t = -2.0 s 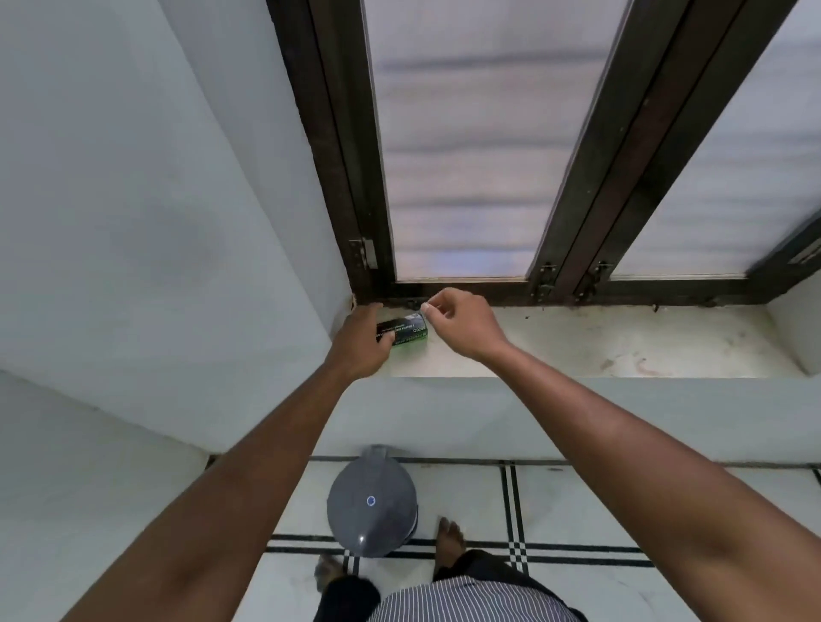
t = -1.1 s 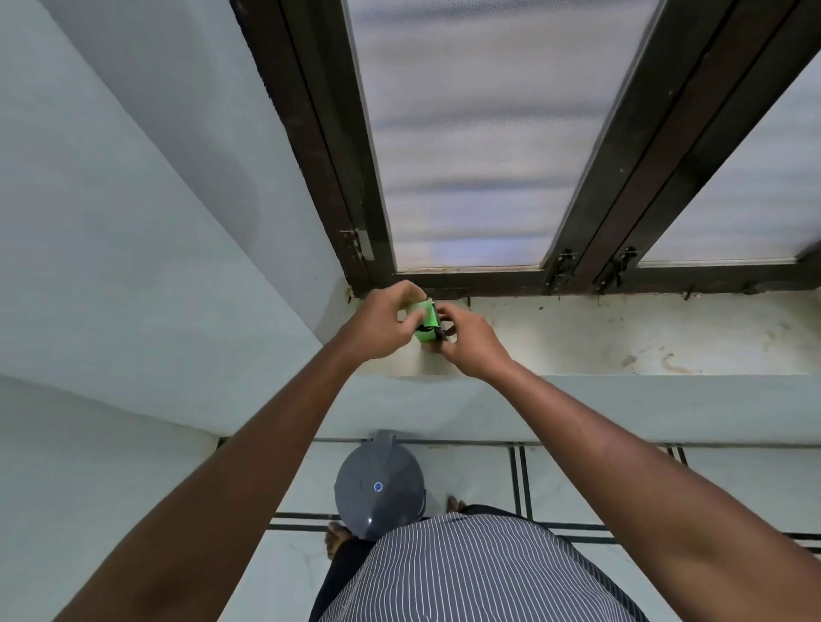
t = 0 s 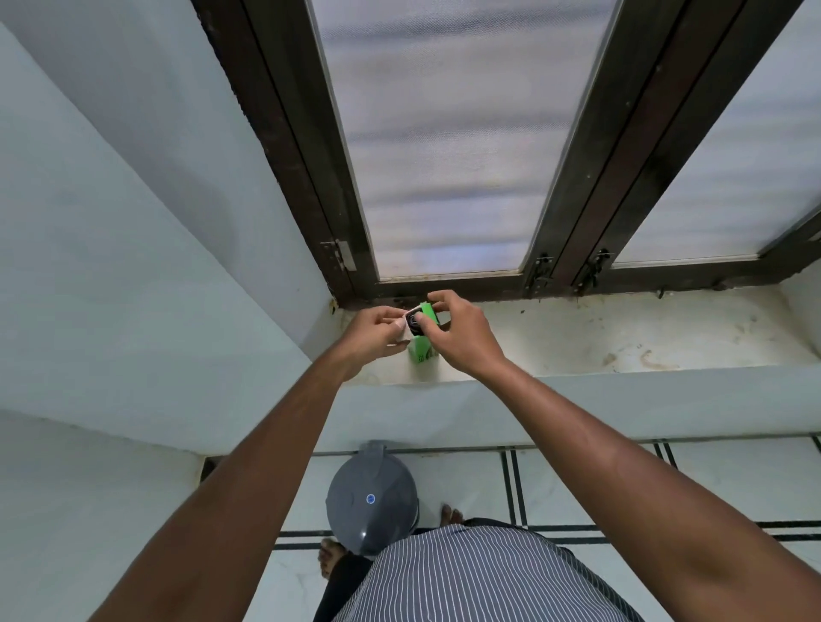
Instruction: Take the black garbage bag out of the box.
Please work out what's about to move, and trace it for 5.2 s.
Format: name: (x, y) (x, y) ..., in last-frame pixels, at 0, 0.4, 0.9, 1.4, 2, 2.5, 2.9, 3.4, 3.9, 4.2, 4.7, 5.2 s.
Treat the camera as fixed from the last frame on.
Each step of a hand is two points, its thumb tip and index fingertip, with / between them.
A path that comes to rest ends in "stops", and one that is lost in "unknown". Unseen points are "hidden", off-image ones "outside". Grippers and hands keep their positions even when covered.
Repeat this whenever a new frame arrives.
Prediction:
green and black cardboard box: (422, 339) (425, 341) (430, 348) (435, 343) (414, 354) (414, 354) hidden hidden hidden hidden hidden hidden
roll of black garbage bags: (416, 322) (425, 325) (427, 325) (426, 322) (387, 288) (417, 310) (392, 340) (366, 347) (365, 345) (378, 352) (377, 344) (374, 342)
black garbage bag: hidden hidden hidden hidden hidden hidden hidden (427, 344) (424, 341) (475, 371) (454, 355) (460, 354)
left hand: (400, 325)/(408, 320) (409, 324)/(409, 320) (429, 323)/(422, 308) (429, 333)/(413, 322) (367, 271)/(360, 255) (409, 290)/(422, 295) (426, 324)/(418, 314) (384, 330)/(387, 327) (376, 323)/(390, 324) (396, 335)/(402, 329) (377, 330)/(387, 327) (386, 326)/(389, 328)
right hand: (417, 314)/(431, 293) (434, 316)/(436, 313) (421, 344)/(422, 311) (417, 351)/(419, 308) (424, 320)/(419, 300) (447, 310)/(436, 318) (445, 306)/(470, 295) (451, 310)/(459, 312) (417, 296)/(446, 318) (398, 305)/(429, 288) (403, 325)/(447, 326) (412, 319)/(470, 322)

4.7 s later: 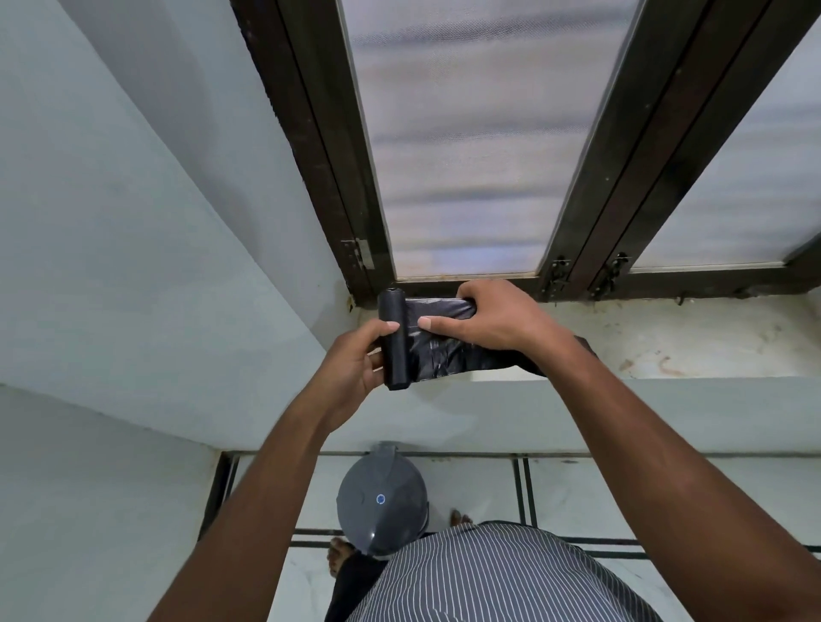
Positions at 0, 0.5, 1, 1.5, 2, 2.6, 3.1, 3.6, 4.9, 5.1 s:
roll of black garbage bags: (394, 339) (391, 337) (395, 333) (384, 337) (387, 336) (377, 338) (382, 335) (382, 349) (386, 346) (391, 347)
black garbage bag: (468, 351) (475, 350) (507, 353) (495, 347) (503, 349) (480, 345) (489, 378) (498, 367) stops
left hand: (394, 324)/(404, 323) (403, 321)/(406, 324) (409, 320)/(418, 314) (387, 318)/(401, 324) (394, 319)/(411, 315) (377, 316)/(394, 317) (375, 315)/(397, 317) (402, 332)/(405, 328) (390, 330)/(396, 331) (393, 333)/(401, 334)
right hand: (420, 320)/(463, 323) (428, 314)/(486, 320) (417, 296)/(426, 304) (423, 315)/(460, 316) (422, 285)/(430, 280) (425, 314)/(459, 313) (418, 327)/(432, 327) (424, 317)/(438, 326) (419, 324)/(441, 343) (419, 326)/(443, 343)

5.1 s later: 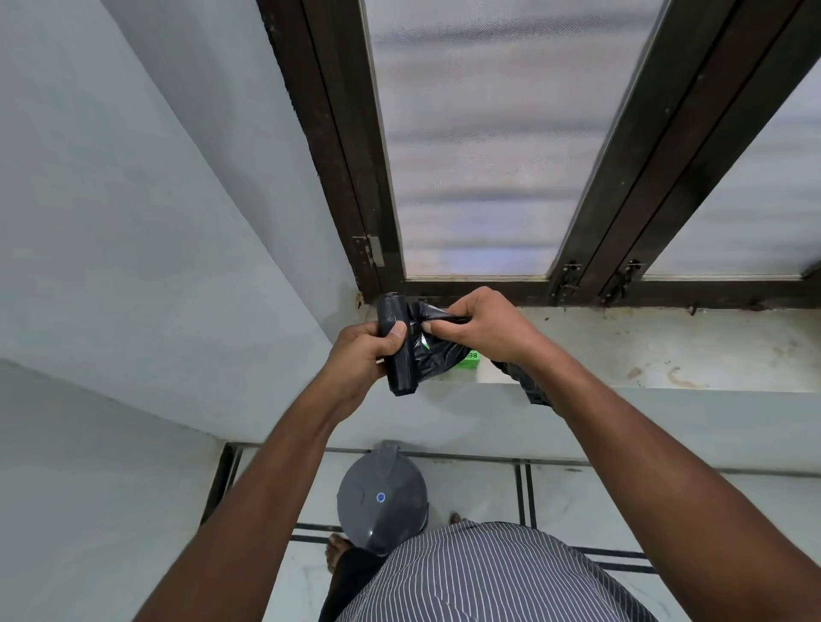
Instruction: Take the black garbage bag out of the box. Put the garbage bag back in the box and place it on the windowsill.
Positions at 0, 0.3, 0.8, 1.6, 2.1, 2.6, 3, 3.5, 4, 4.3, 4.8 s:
green and black cardboard box: (468, 359) (468, 359) (468, 359) (468, 359) (468, 359) (468, 359) (468, 359) (468, 359) (415, 332) (437, 329) (451, 332)
roll of black garbage bags: (398, 344) (396, 341) (392, 310) (447, 311) (450, 327) (442, 339) (444, 337) (426, 322) (396, 286) (393, 292) (411, 313)
black garbage bag: (507, 368) (518, 376) (536, 369) (575, 259) (540, 296) (556, 344) stops
left hand: (400, 330)/(408, 331) (402, 329)/(411, 326) (395, 300)/(408, 296) (452, 299)/(464, 297) (455, 315)/(460, 310) (441, 329)/(442, 325) (430, 327)/(427, 324) (418, 321)/(411, 310) (381, 279)/(377, 284) (388, 279)/(378, 283) (417, 307)/(402, 295)
right hand: (427, 324)/(449, 342) (440, 324)/(468, 341) (477, 289)/(491, 319) (574, 215)/(563, 203) (513, 345)/(503, 312) (500, 335)/(495, 342) (460, 336)/(460, 322) (469, 299)/(455, 318) (419, 346)/(409, 311) (426, 343)/(436, 312) (435, 344)/(446, 312)

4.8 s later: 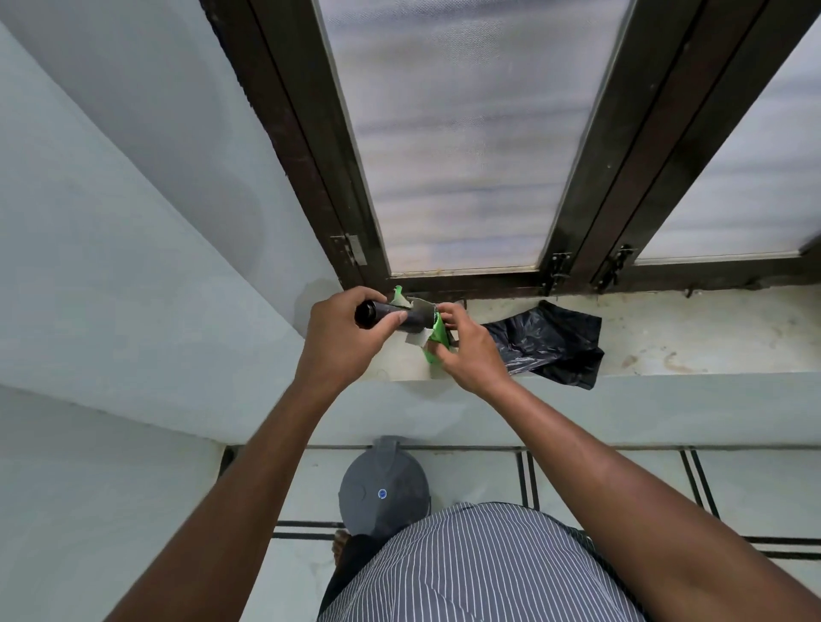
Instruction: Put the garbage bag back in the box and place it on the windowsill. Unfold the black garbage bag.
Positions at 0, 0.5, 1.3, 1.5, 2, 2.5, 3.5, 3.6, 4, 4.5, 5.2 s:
green and black cardboard box: (436, 333) (434, 336) (421, 335) (423, 340) (419, 336) (427, 336) (392, 335) stops
black garbage bag: (545, 342) (545, 342) (545, 342) (545, 342) (545, 342) (545, 342) (545, 342) (545, 342) (545, 342) (479, 390) (279, 580)
left hand: (399, 308)/(383, 296) (412, 321)/(400, 287) (397, 324)/(414, 315) (398, 329)/(415, 318) (434, 349)/(403, 320) (440, 348)/(409, 309) (448, 361)/(453, 367) (479, 378)/(482, 385) (510, 401)/(506, 379) (481, 423)/(482, 411) (284, 512)/(316, 530)
right hand: (423, 343)/(433, 309) (419, 348)/(432, 313) (419, 343)/(431, 319) (432, 324)/(443, 317) (421, 328)/(427, 316) (424, 333)/(429, 299) (465, 357)/(465, 360) (491, 369)/(494, 371) (554, 400)/(562, 370) (491, 360)/(479, 367) (326, 597)/(325, 587)

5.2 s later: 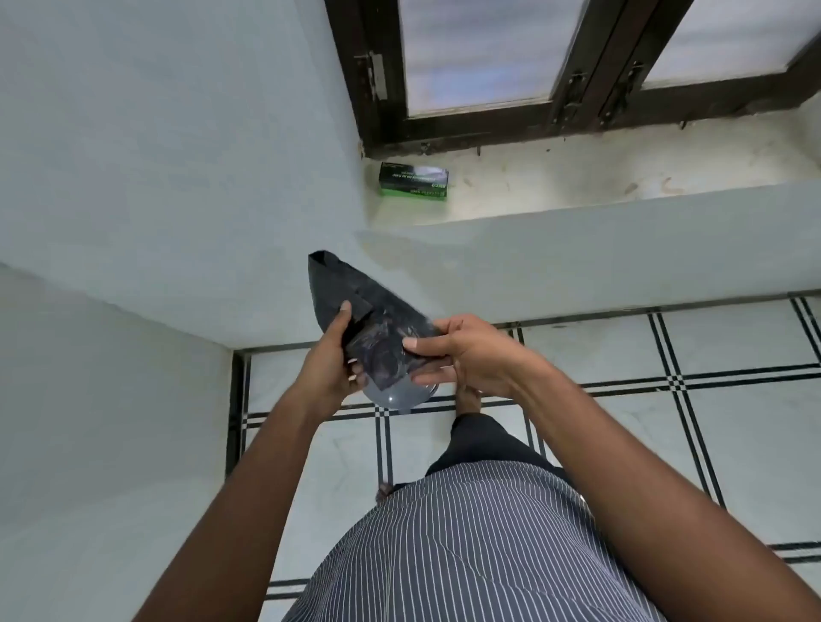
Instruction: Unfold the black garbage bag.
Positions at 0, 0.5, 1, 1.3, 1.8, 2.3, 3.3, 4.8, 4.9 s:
black garbage bag: (372, 328) (347, 462) (396, 451) (387, 433) (448, 472) (406, 481) (384, 418) (414, 451) (432, 464)
left hand: (357, 297)/(379, 324) (329, 416)/(340, 428) (414, 475)/(417, 456) (380, 376)/(400, 378) (415, 420)/(416, 406) (343, 355)/(343, 391) (312, 372)/(327, 355) (361, 394)/(364, 375) (358, 401)/(358, 375)
right hand: (407, 349)/(401, 351) (347, 382)/(376, 412) (417, 376)/(407, 379) (393, 443)/(385, 437) (423, 383)/(424, 398) (429, 376)/(447, 422) (473, 346)/(466, 373) (363, 418)/(388, 358) (389, 382)/(399, 394)

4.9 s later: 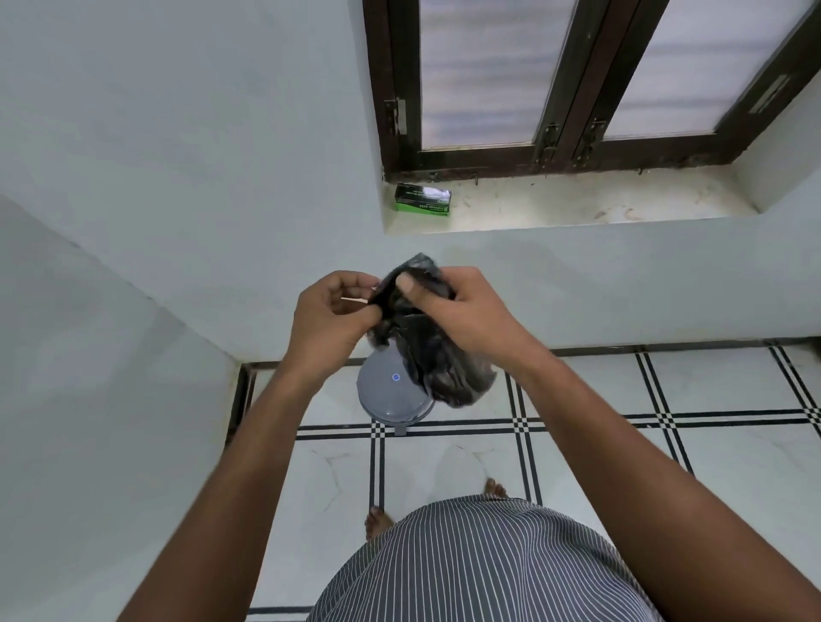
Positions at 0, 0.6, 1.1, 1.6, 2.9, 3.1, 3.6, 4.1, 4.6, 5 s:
black garbage bag: (427, 336) (442, 362) (404, 350) (457, 389) (421, 342) (438, 377) (432, 401) (411, 381) (426, 386) (405, 195)
left hand: (373, 312)/(376, 287) (415, 337)/(402, 340) (311, 283)/(325, 285) (428, 358)/(409, 276) (367, 319)/(368, 327) (412, 350)/(420, 340) (352, 328)/(359, 330) (353, 359)/(334, 346) (367, 347)/(356, 366) (276, 203)/(254, 171)
right hand: (400, 281)/(405, 303) (455, 261)/(446, 272) (480, 298)/(478, 317) (425, 285)/(409, 308) (458, 360)/(488, 344) (425, 363)/(425, 282) (473, 373)/(503, 329) (527, 281)/(516, 283) (468, 321)/(455, 339) (530, 180)/(545, 175)

